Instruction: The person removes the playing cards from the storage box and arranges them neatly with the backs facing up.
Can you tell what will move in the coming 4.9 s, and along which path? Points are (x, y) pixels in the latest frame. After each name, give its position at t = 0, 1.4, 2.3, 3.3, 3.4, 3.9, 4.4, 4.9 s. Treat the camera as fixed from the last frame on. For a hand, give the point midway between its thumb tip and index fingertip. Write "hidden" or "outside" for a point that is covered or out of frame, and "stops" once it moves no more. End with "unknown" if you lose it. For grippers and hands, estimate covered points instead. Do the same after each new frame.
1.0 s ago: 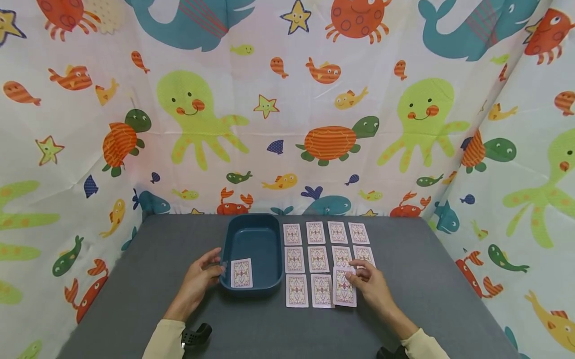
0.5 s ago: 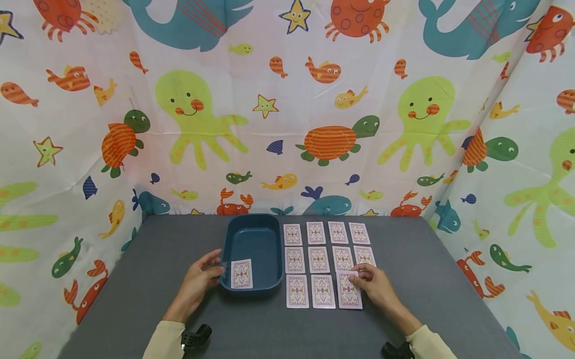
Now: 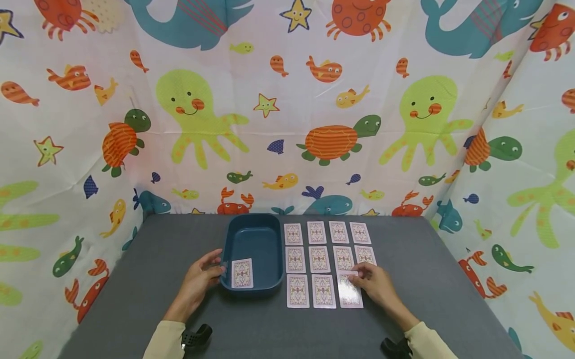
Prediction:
right hand: (352, 273) (346, 259) (326, 253) (302, 244) (298, 244) (283, 246) (269, 247) (256, 247)

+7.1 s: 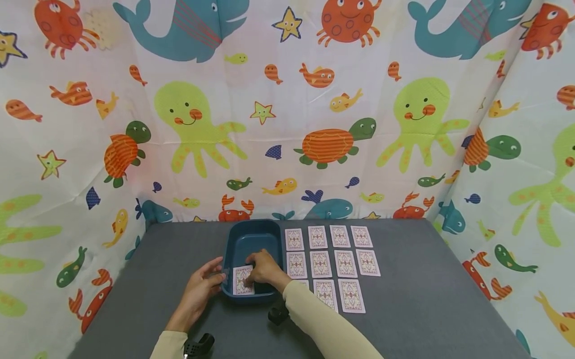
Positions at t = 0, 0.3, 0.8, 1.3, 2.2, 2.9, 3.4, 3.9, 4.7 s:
playing card with red patterned back: (243, 280) (244, 280) (243, 280) (243, 278) (241, 259) (251, 256) (268, 264) (284, 271) (310, 278)
right hand: (249, 271) (250, 273) (252, 275) (250, 268) (251, 245) (261, 242) (278, 249) (292, 256) (317, 262)

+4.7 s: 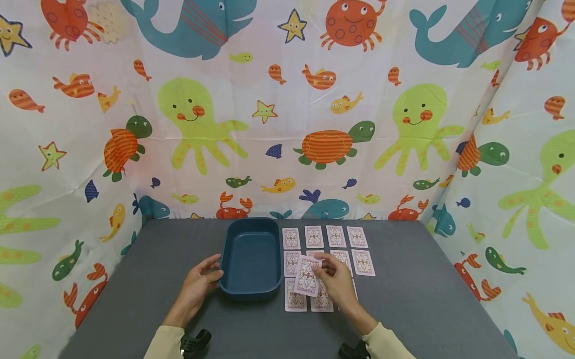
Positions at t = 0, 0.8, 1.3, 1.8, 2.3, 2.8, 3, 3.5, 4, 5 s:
playing card with red patterned back: (308, 276) (330, 281) (344, 282) (352, 284) (359, 284) (367, 287) (369, 289) (370, 292) stops
right hand: (315, 261) (336, 265) (348, 265) (356, 268) (362, 268) (369, 270) (371, 273) (372, 277) (372, 279) unknown

